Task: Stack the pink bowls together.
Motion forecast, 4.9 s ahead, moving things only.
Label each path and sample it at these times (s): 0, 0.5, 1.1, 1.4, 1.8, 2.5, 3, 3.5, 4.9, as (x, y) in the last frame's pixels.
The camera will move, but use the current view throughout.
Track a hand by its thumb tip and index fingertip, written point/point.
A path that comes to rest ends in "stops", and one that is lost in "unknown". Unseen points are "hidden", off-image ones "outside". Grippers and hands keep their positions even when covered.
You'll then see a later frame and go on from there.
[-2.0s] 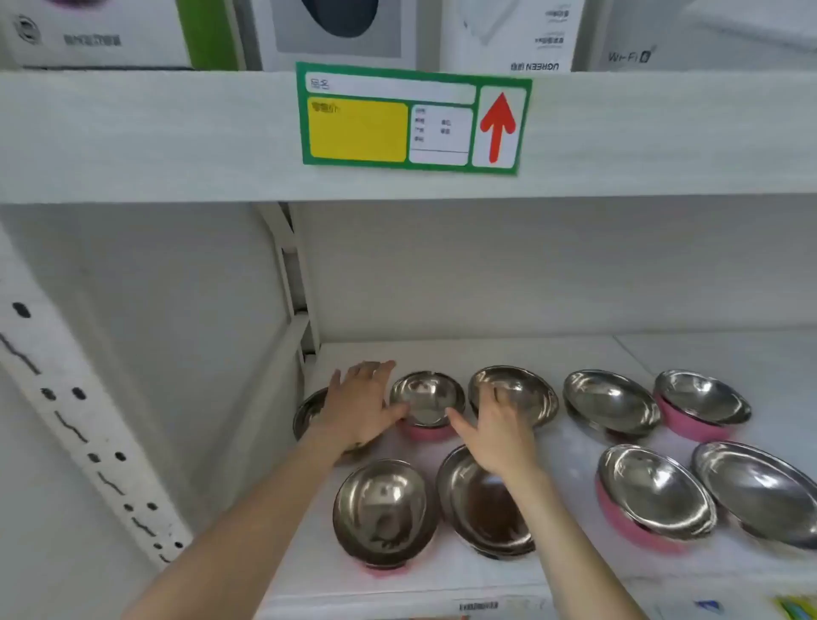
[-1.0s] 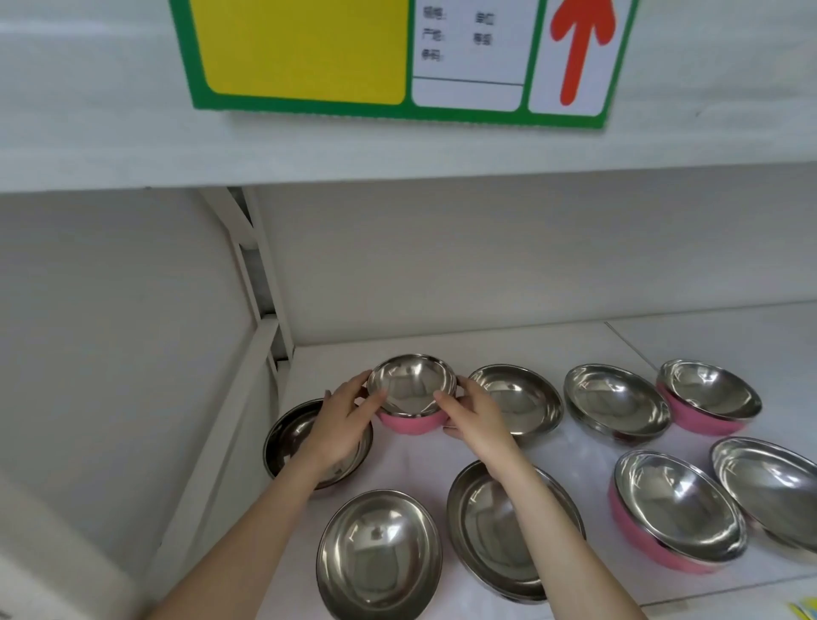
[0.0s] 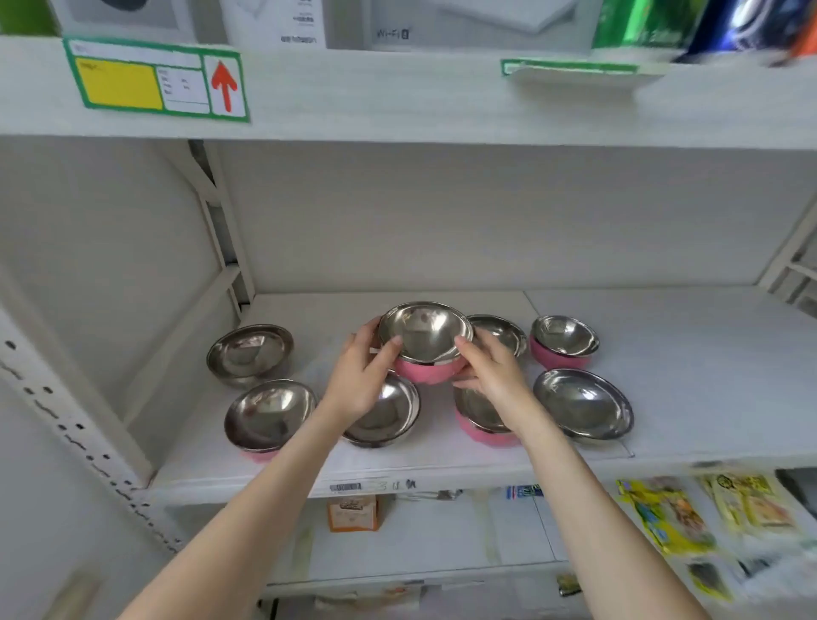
pink bowl with steel interior: (425, 339) (571, 332) (582, 307) (574, 321) (565, 326) (570, 332) stops
left hand: (399, 337)/(387, 318) (546, 331)/(521, 310) (578, 306)/(542, 295) (565, 327)/(549, 319) (555, 333)/(537, 332) (537, 349)/(512, 324) (476, 369)/(455, 338) (363, 377)/(350, 346) (238, 429)/(243, 398)
right hand: (456, 336)/(453, 328) (605, 332)/(595, 323) (606, 304)/(593, 301) (593, 320)/(589, 327) (589, 324)/(579, 329) (594, 337)/(599, 311) (531, 357)/(543, 327) (412, 369)/(435, 340) (280, 434)/(299, 420)

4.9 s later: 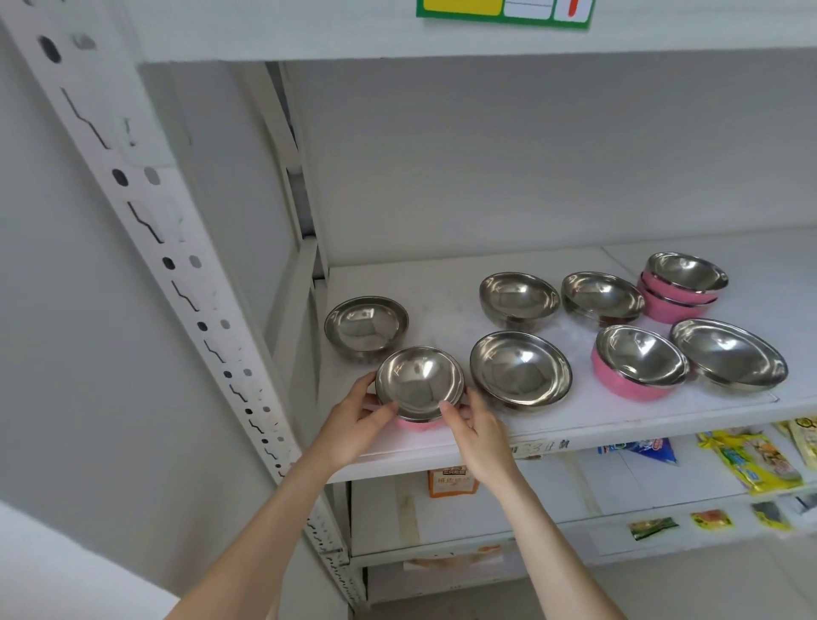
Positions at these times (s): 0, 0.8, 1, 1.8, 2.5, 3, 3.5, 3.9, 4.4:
pink bowl with steel interior: (420, 386) (493, 361) (543, 355) (744, 300) (718, 247) (699, 260) (716, 264) stops
left hand: (397, 402)/(387, 371) (501, 392)/(462, 350) (555, 387)/(515, 348) (772, 317)/(707, 289) (733, 256)/(679, 239) (725, 267)/(653, 266) (717, 273)/(656, 253) (744, 295)/(696, 265) (708, 380)/(663, 336)
right hand: (443, 403)/(449, 389) (544, 371)/(534, 356) (601, 360)/(586, 357) (806, 294)/(780, 311) (747, 243)/(740, 261) (716, 257)/(727, 275) (735, 259)/(731, 248) (789, 276)/(786, 236) (778, 370)/(772, 323)

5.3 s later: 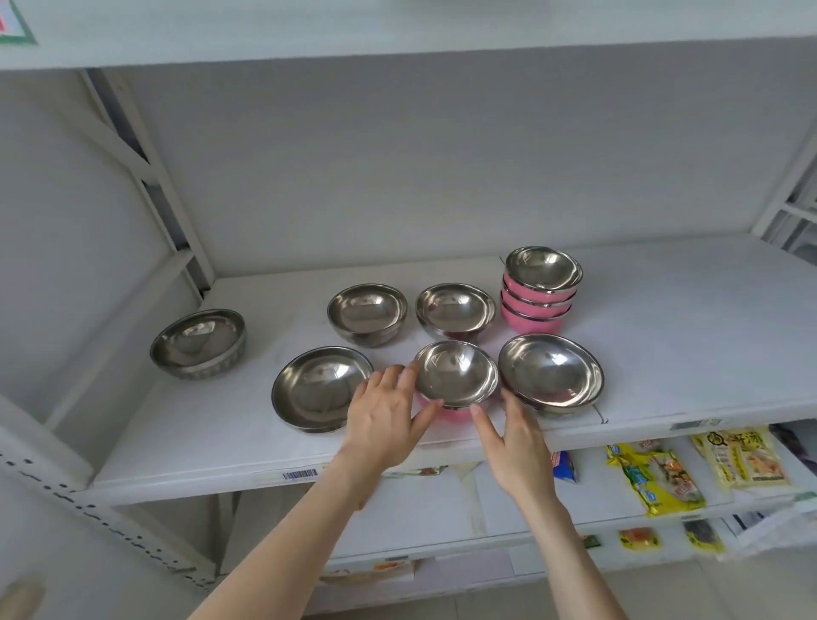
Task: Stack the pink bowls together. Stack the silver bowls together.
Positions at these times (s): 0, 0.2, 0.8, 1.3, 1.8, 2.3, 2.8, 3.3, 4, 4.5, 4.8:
pink bowl with steel interior: (456, 378) (455, 375) (472, 364) (563, 310) (566, 249) (545, 254) stops
left hand: (437, 398)/(412, 364) (429, 370)/(407, 344) (449, 365)/(426, 333) (554, 312)/(509, 284) (567, 247)/(521, 233) (545, 251)/(502, 247) (550, 260)/(498, 251) (497, 297)/(457, 271) (323, 335)/(299, 303) (191, 344)/(181, 323) (181, 335)/(166, 319)
right hand: (474, 406)/(501, 382) (473, 389)/(483, 376) (499, 371)/(509, 360) (600, 313)/(587, 310) (594, 249)/(587, 254) (569, 245)/(578, 266) (571, 253)/(580, 254) (540, 273)/(553, 248) (375, 315)/(408, 287) (255, 318)/(291, 295) (225, 317)/(259, 298)

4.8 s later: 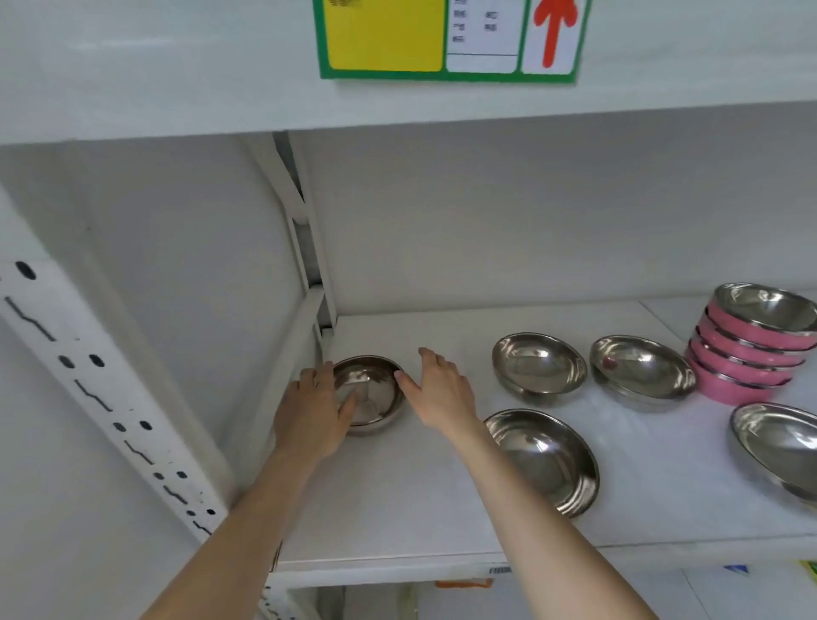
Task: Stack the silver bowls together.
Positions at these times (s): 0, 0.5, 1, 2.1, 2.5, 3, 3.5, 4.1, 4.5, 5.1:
silver steel bowl: (364, 394) (363, 393) (368, 403) (781, 457) outside outside outside outside stops
left hand: (358, 388)/(330, 367) (347, 397)/(316, 384) (349, 411)/(330, 394) (807, 498)/(663, 410) outside outside/(770, 389) outside/(765, 426) outside/(754, 475) outside/(738, 553) (595, 558)/(521, 493)
right hand: (401, 370)/(424, 347) (386, 385)/(397, 380) (396, 396)/(403, 389) outside/(792, 407) outside outside outside outside outside (698, 539)/(692, 467)

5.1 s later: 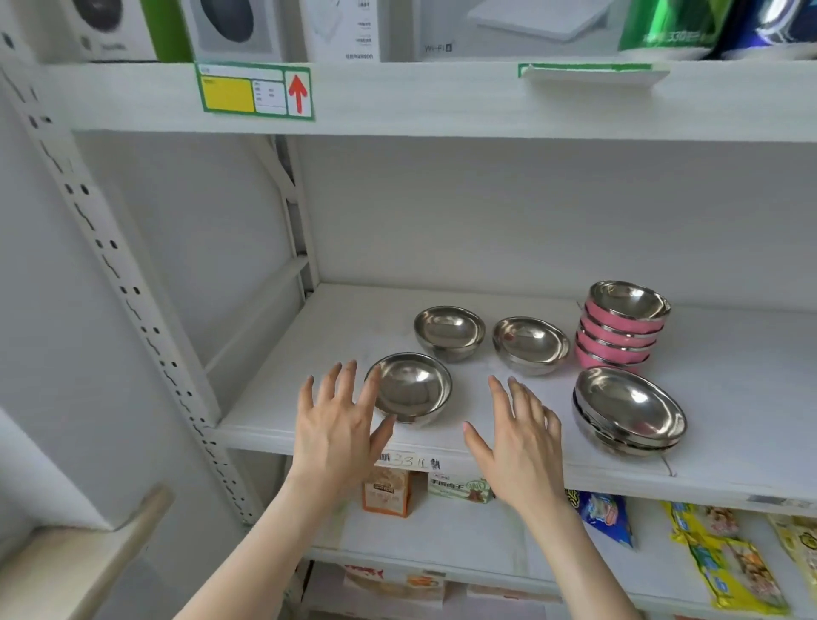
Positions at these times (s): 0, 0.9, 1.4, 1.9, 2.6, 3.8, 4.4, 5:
silver steel bowl: (410, 387) (410, 389) (407, 394) (436, 379) (576, 368) (631, 397) (638, 405) (638, 405)
left hand: (390, 415)/(366, 382) (386, 388)/(380, 358) (387, 395)/(379, 359) (413, 383)/(403, 344) (555, 373)/(524, 330) (619, 403)/(570, 366) (611, 425)/(563, 387) (483, 439)/(451, 383)
right hand: (466, 421)/(496, 388) (421, 385)/(447, 379) (422, 394)/(441, 380) (454, 377)/(479, 358) (607, 360)/(616, 338) (663, 393)/(664, 378) (677, 414)/(695, 379) (535, 433)/(569, 391)

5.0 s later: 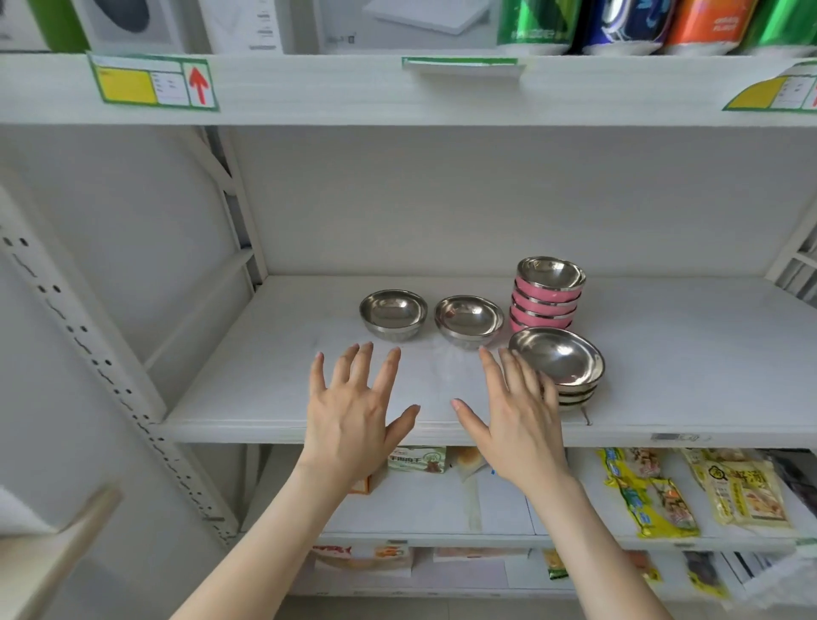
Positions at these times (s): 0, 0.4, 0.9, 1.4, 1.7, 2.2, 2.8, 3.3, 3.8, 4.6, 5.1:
silver steel bowl: (393, 313) (393, 313) (393, 313) (394, 308) (390, 308) (388, 311) (435, 325) (557, 317) (581, 339) (577, 346) (576, 352)
left hand: (411, 404)/(383, 357) (367, 344)/(345, 316) (357, 310)/(344, 291) (380, 301)/(378, 306) (378, 307)/(375, 306) (373, 324)/(367, 306) (421, 344)/(403, 320) (539, 338)/(527, 306) (567, 362)/(537, 331) (553, 370)/(519, 352) (488, 452)/(456, 408)
right hand: (457, 395)/(489, 356) (415, 341)/(444, 316) (397, 332)/(425, 318) (407, 313)/(416, 315) (401, 318)/(410, 309) (400, 325)/(414, 311) (454, 338)/(465, 319) (577, 337)/(577, 317) (599, 358)/(589, 352) (602, 373)/(597, 353) (571, 454)/(591, 403)

